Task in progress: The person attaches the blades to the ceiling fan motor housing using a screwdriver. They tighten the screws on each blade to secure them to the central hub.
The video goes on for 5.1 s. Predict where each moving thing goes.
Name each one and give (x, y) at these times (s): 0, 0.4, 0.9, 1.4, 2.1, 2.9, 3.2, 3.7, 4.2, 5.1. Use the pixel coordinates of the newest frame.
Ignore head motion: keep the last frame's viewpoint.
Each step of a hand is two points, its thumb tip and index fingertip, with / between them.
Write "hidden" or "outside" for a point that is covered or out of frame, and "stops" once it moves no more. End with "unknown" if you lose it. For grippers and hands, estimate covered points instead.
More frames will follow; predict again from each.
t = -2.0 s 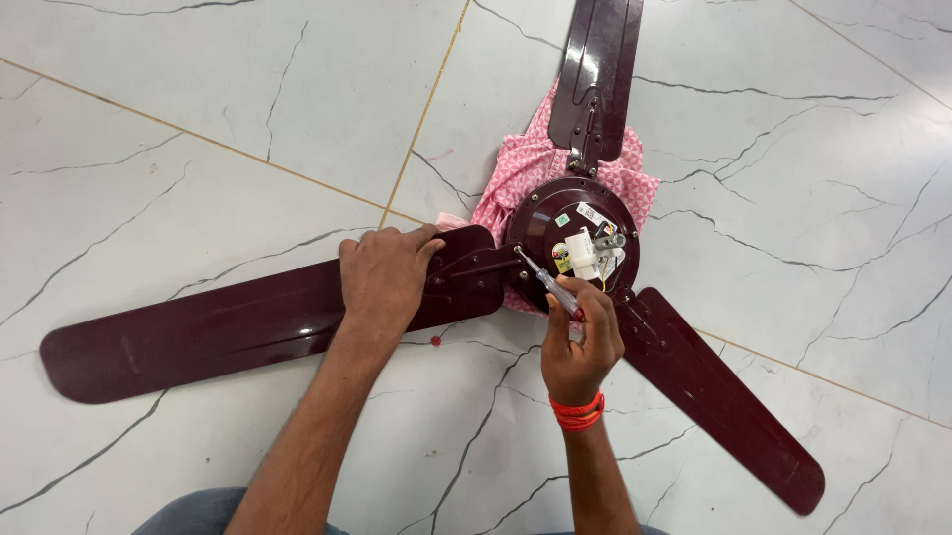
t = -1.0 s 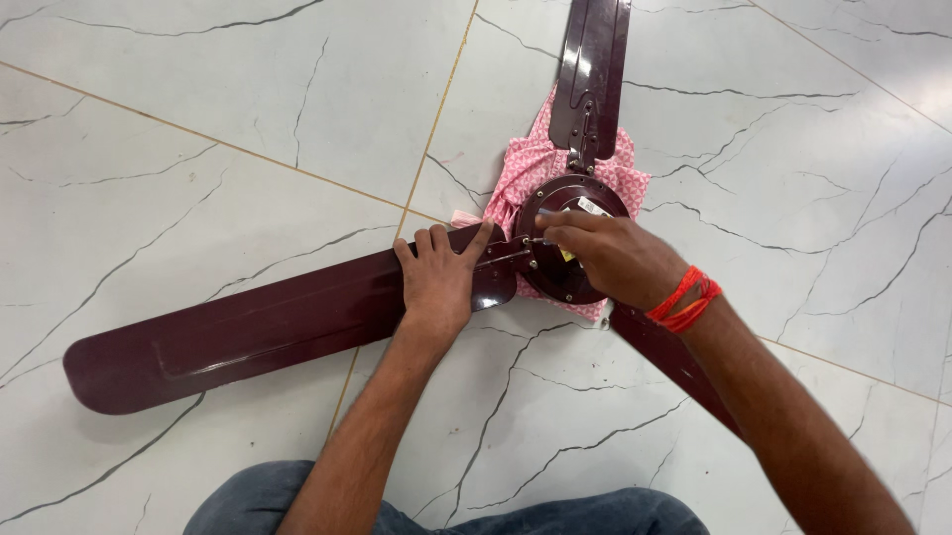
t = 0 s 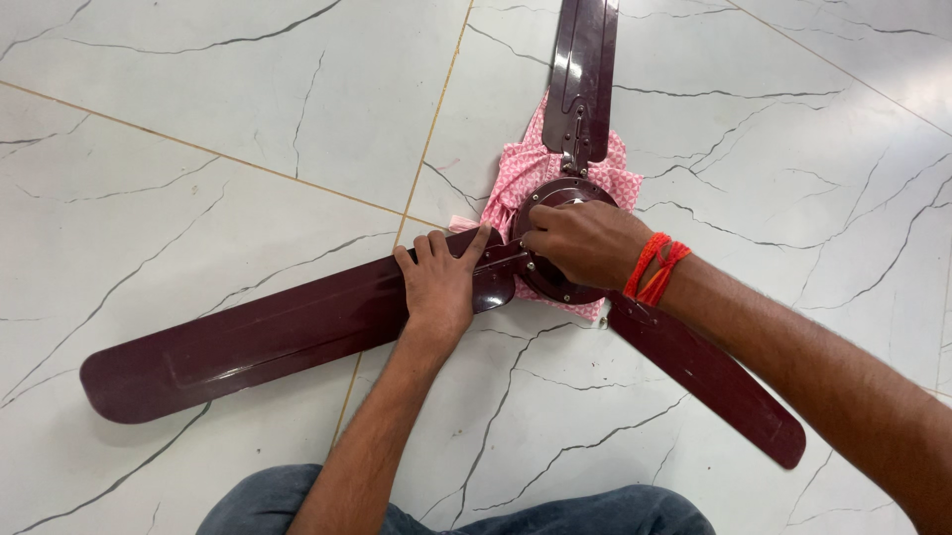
clear tester screwdriver with red cap: hidden hidden (536, 242) (541, 238) (544, 236) (548, 234) (555, 232) (572, 248) (564, 257) (563, 267)
right hand: (552, 248)/(541, 244) (545, 248)/(536, 241) (540, 247)/(538, 236) (538, 253)/(556, 229) (533, 245)/(534, 219) (539, 241)/(543, 204) (535, 235)/(553, 196) (554, 258)/(581, 228) (548, 263)/(564, 233) (559, 264)/(567, 242)

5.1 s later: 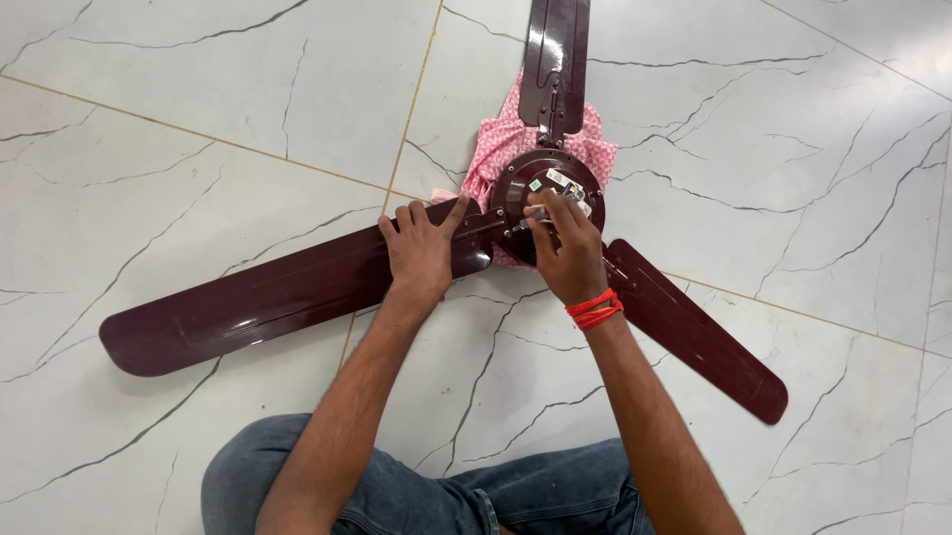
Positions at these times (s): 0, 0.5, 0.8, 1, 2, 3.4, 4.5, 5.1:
clear tester screwdriver with red cap: (531, 221) (535, 220) (541, 216) (534, 226) (693, 254) (627, 251) (609, 255) (616, 253)
maroon fan blade: (696, 331) (696, 331) (696, 331) (696, 331) (696, 331) (692, 314) stops
left hand: (435, 279)/(464, 194) (435, 272)/(465, 192) (435, 268)/(467, 191) (438, 277)/(467, 194) (457, 289)/(466, 193) (499, 237)/(487, 188) stops
right hand: (527, 219)/(533, 196) (522, 224)/(539, 194) (532, 218)/(543, 190) (513, 230)/(534, 208) (678, 242)/(683, 237) (616, 237)/(619, 238) (588, 263)/(604, 247) (585, 253)/(611, 251)

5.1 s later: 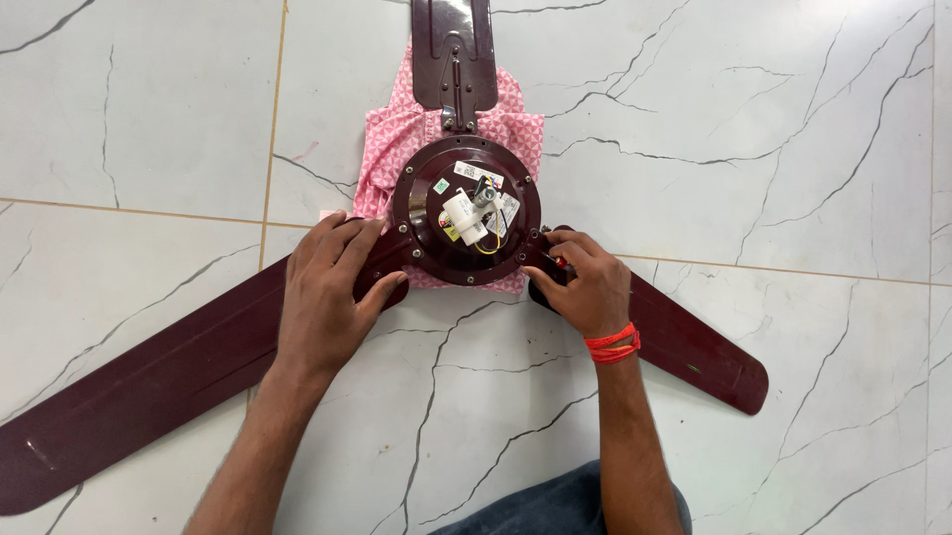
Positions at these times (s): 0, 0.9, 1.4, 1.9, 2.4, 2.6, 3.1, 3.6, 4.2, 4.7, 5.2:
clear tester screwdriver with red cap: (561, 262) (557, 264) (570, 261) (494, 366) (499, 350) (497, 351) (509, 354) (516, 333) (562, 307) (570, 274) (558, 281)
right hand: (523, 267)/(554, 259) (523, 269)/(555, 264) (537, 264)/(564, 255) (500, 364)/(489, 334) (497, 348)/(494, 312) (495, 348)/(489, 315) (513, 356)/(504, 330) (505, 333)/(508, 323) (532, 292)/(525, 289) (541, 256)/(539, 253) (540, 266)/(533, 263)

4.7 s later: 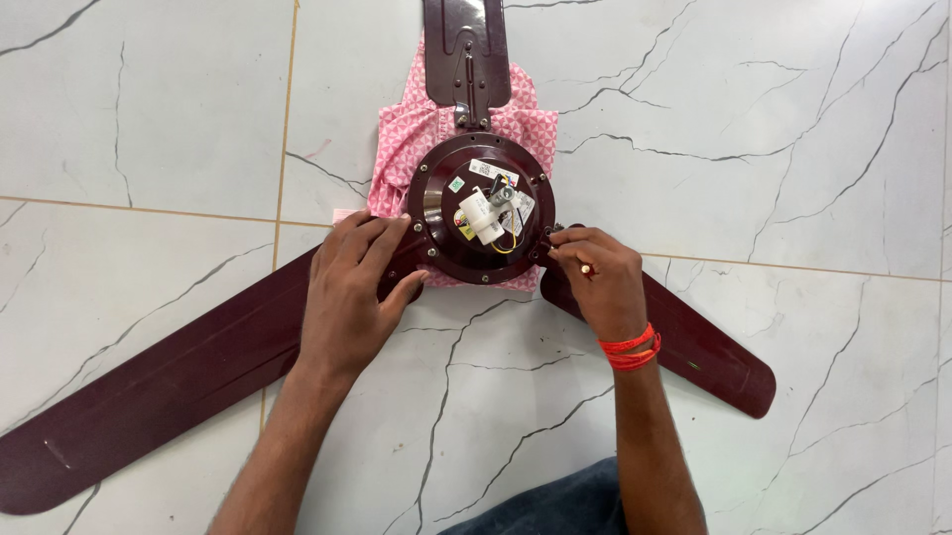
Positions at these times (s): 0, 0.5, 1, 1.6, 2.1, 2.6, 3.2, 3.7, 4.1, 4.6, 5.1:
clear tester screwdriver with red cap: (585, 269) (572, 276) (567, 273) (562, 279) (566, 272) (567, 273) (572, 270) (573, 269) (573, 265) (634, 220) hidden
right hand: (556, 251)/(554, 248) (554, 261)/(548, 257) (537, 265)/(546, 258) (556, 268)/(543, 260) (533, 262)/(545, 260) (553, 265)/(553, 265) (533, 266)/(570, 272) (538, 266)/(559, 266) (535, 257)/(555, 251) (601, 211)/(608, 210) (576, 233)/(586, 227)

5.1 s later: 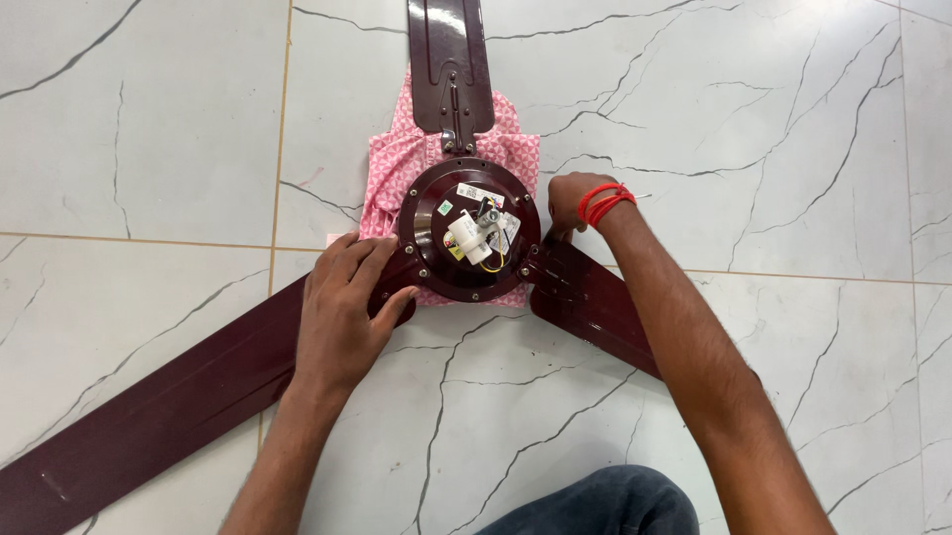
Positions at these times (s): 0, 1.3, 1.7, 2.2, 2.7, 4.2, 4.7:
clear tester screwdriver with red cap: hidden (504, 343) (478, 303) (450, 281) stops
small silver screw: hidden (482, 306) (607, 240) (593, 259) (602, 254) (599, 256) (546, 246)
left hand: (413, 293)/(391, 240) (487, 382)/(484, 358) (457, 329)/(466, 324) (437, 307)/(447, 295) (435, 305)/(439, 306) (437, 307)/(444, 300) (436, 304)/(441, 294)
right hand: (560, 240)/(570, 234) (492, 315)/(482, 309) (603, 246)/(602, 237) (584, 252)/(579, 247) (592, 245)/(584, 239) (590, 243)/(585, 235) (553, 248)/(558, 246)

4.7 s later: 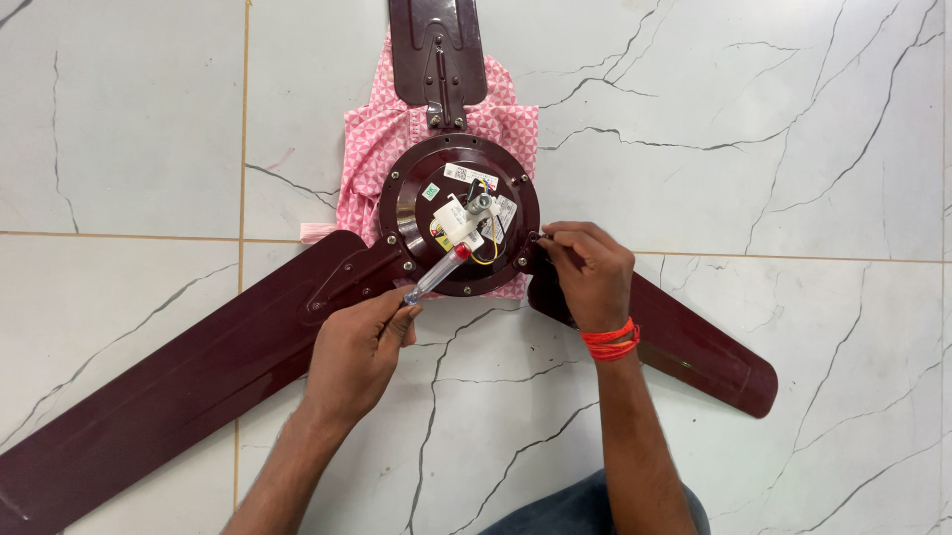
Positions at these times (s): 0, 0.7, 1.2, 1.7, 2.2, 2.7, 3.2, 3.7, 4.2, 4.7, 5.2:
clear tester screwdriver with red cap: (436, 275) (432, 273) (430, 272) (433, 272) (437, 275) (461, 292) (591, 237) (581, 234) (573, 239) (572, 228) (566, 230)
left hand: (417, 305)/(423, 293) (414, 303)/(421, 284) (411, 303)/(419, 291) (415, 302)/(422, 287) (417, 306)/(421, 292) (435, 320)/(444, 304) (421, 315)/(410, 264) (393, 324)/(365, 231) stops
right hand: (546, 239)/(551, 237) (544, 244)/(539, 245) (528, 241)/(539, 244) (527, 241)/(543, 243) (528, 241)/(539, 240) (510, 290)/(512, 257) (588, 239)/(605, 222) (574, 236)/(617, 198) (561, 229)/(598, 204) (570, 235)/(605, 195) (564, 238)/(605, 201)

